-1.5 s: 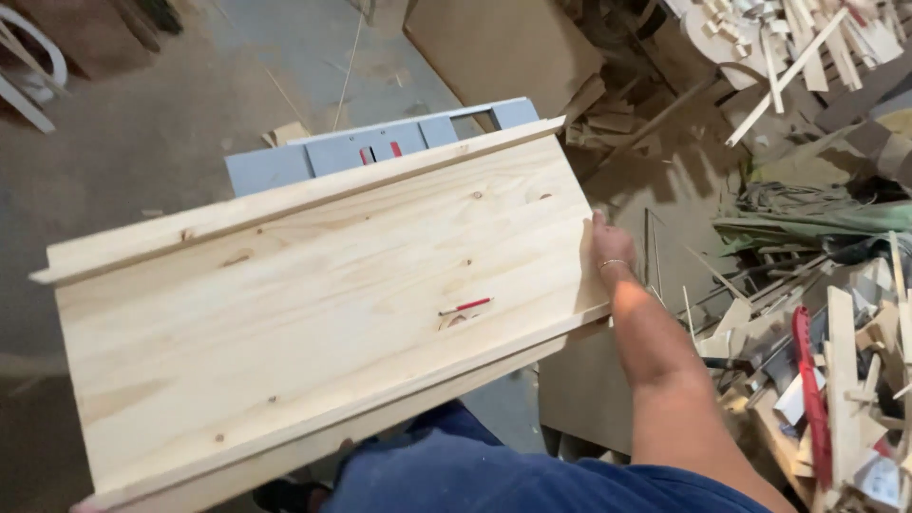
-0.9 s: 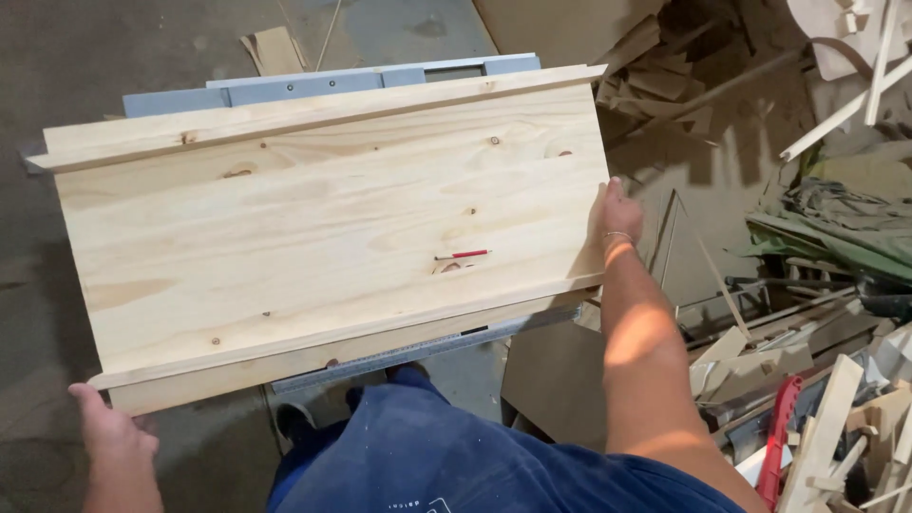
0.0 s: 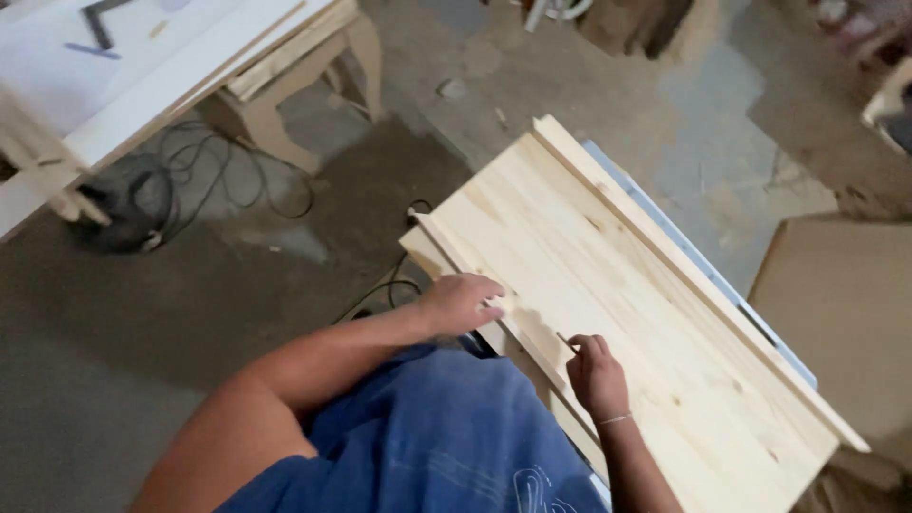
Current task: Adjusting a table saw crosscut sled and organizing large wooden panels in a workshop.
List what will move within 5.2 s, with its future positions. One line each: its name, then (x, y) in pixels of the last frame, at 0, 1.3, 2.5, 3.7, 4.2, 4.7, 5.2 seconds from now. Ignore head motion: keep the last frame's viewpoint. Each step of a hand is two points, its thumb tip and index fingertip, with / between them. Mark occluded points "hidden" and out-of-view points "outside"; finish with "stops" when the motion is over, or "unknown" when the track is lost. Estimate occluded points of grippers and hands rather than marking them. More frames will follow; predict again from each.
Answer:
long mitered trim strip: (520, 342) (520, 342) (584, 361) (549, 378) (507, 363) (542, 384) (550, 392)
left hand: (502, 309)/(503, 293) (239, 118)/(233, 114) (457, 237)/(474, 207) (427, 236)/(426, 229) unknown
right hand: (575, 361)/(571, 343) (368, 290)/(382, 284) (631, 434)/(655, 442) (613, 439)/(632, 449) outside outside outside

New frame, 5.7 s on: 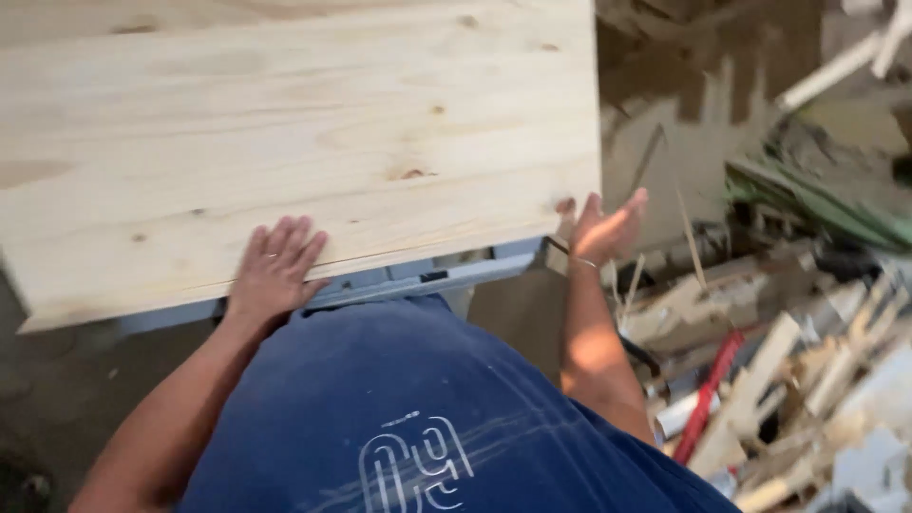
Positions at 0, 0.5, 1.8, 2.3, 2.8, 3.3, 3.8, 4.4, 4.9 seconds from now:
long mitered trim strip: (314, 272) (364, 249) (407, 205) (407, 205) (407, 205) (337, 270) (309, 278) (313, 273) (323, 268)
flat pine scrap board: (748, 392) (748, 392) (748, 392) (739, 383) (747, 393) (627, 268) (302, 230) (310, 246) (316, 242)
left hand: (330, 280)/(326, 235) (292, 282)/(284, 283) unknown
right hand: (595, 196)/(644, 189) (389, 265)/(391, 251) (543, 482)/(589, 510) (686, 435)/(709, 443) (705, 444)/(701, 440) (610, 381)/(640, 372) (397, 250)/(385, 224) (374, 267)/(368, 247) (390, 263)/(403, 208)

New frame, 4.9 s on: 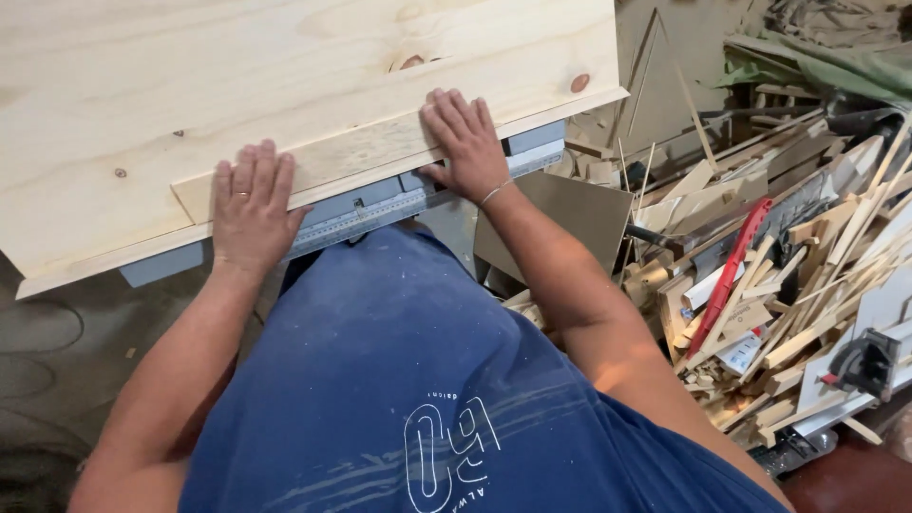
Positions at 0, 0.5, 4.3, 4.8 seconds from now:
long mitered trim strip: (349, 184) (357, 188) (710, 249) (710, 249)
flat pine scrap board: (335, 158) (341, 163) (790, 281) (790, 281)
right hand: (416, 172)/(422, 105) (420, 173)/(430, 104) (724, 363)/(748, 364) (706, 331)/(727, 331)

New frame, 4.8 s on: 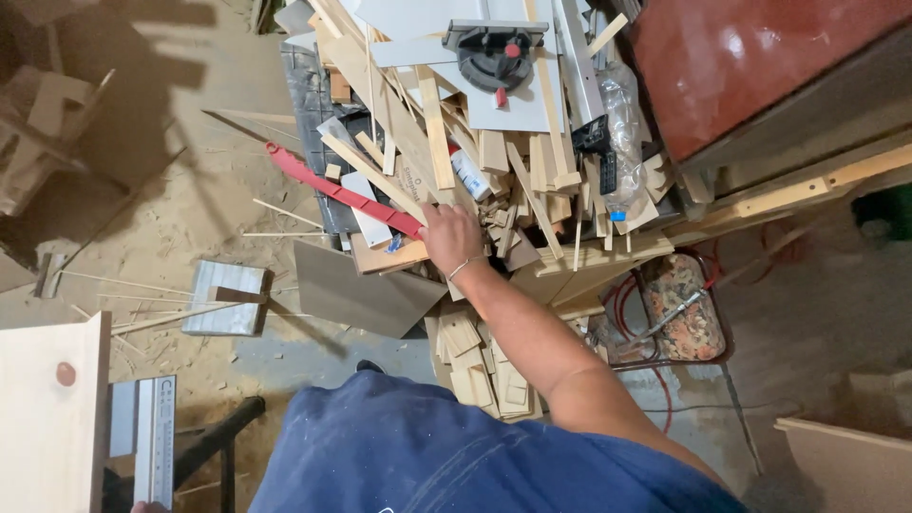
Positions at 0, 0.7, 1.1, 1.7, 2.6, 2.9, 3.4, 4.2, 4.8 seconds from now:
long mitered trim strip: (97, 420) (97, 420) outside outside outside (99, 456) stops
thin wood strip: (378, 178) (384, 172) (151, 395) outside outside outside outside (168, 429) (318, 316)
thin wood strip with knot: (392, 170) (397, 180) (193, 378) outside outside outside outside (208, 433) (340, 321)
right hand: (417, 232)/(421, 209) (426, 222)/(424, 216) (268, 376)/(253, 366) outside outside outside outside outside/(206, 466) (365, 403)/(363, 347)

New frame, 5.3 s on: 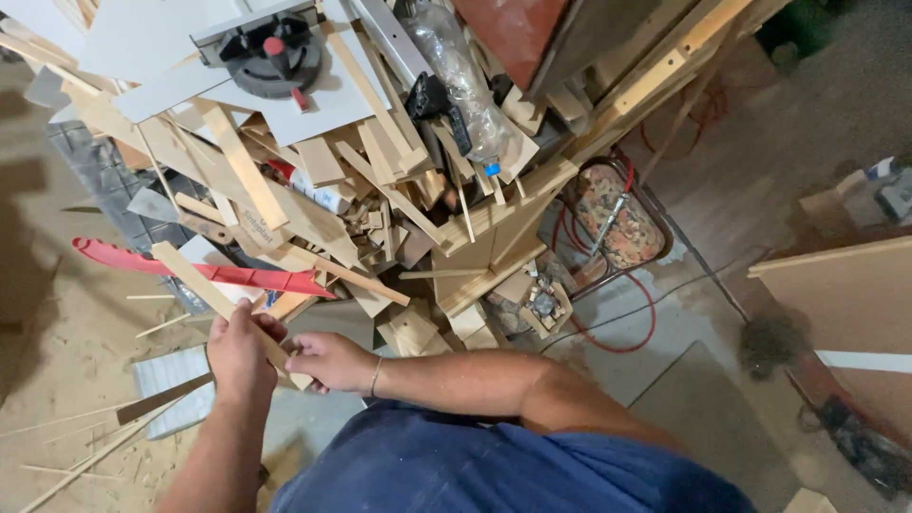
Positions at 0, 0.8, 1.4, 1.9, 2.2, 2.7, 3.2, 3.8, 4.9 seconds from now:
thin wood strip: (228, 311) (218, 244) stops
thin wood strip with knot: (242, 319) (237, 231) (237, 231) (237, 231) hidden hidden hidden hidden hidden
small brown MDF piece: hidden (399, 184) (404, 169) (385, 237) (337, 275) (235, 458) outside outside outside
left hand: (243, 303)/(248, 310) (268, 301)/(275, 303) (330, 295)/(334, 299) (389, 287)/(393, 287) (290, 366)/(294, 351) outside outside outside outside
right hand: (287, 361)/(286, 347) (386, 188)/(423, 152) (401, 218)/(431, 171) (402, 338)/(423, 296) (360, 376)/(366, 325) outside outside outside outside

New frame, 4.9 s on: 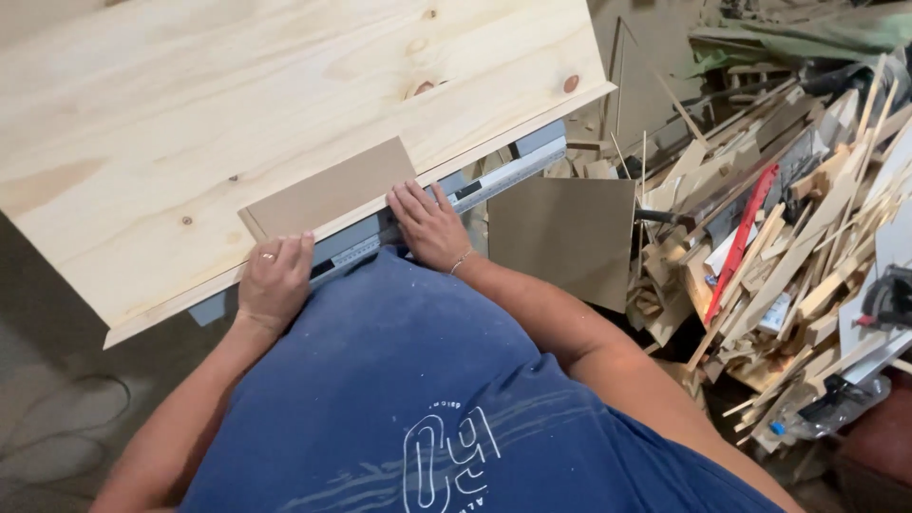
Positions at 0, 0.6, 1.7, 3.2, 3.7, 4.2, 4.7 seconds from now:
long mitered trim strip: (363, 212) (457, 187) (457, 187) (399, 226) (391, 197) (396, 180) (390, 208)
small brown MDF piece: (328, 195) (369, 187) (412, 201) (743, 267) stops
left hand: (306, 249)/(310, 234) (374, 228)/(355, 185) (411, 193)/(401, 187) (375, 260)/(355, 262) (348, 233)/(340, 224) (345, 226)/(333, 221) (354, 259)/(337, 250)
right hand: (395, 223)/(385, 195) (387, 245)/(387, 213) (572, 317)/(570, 304) (728, 292)/(739, 287) (526, 283)/(531, 275) (596, 262)/(612, 258) (607, 239)/(638, 238)

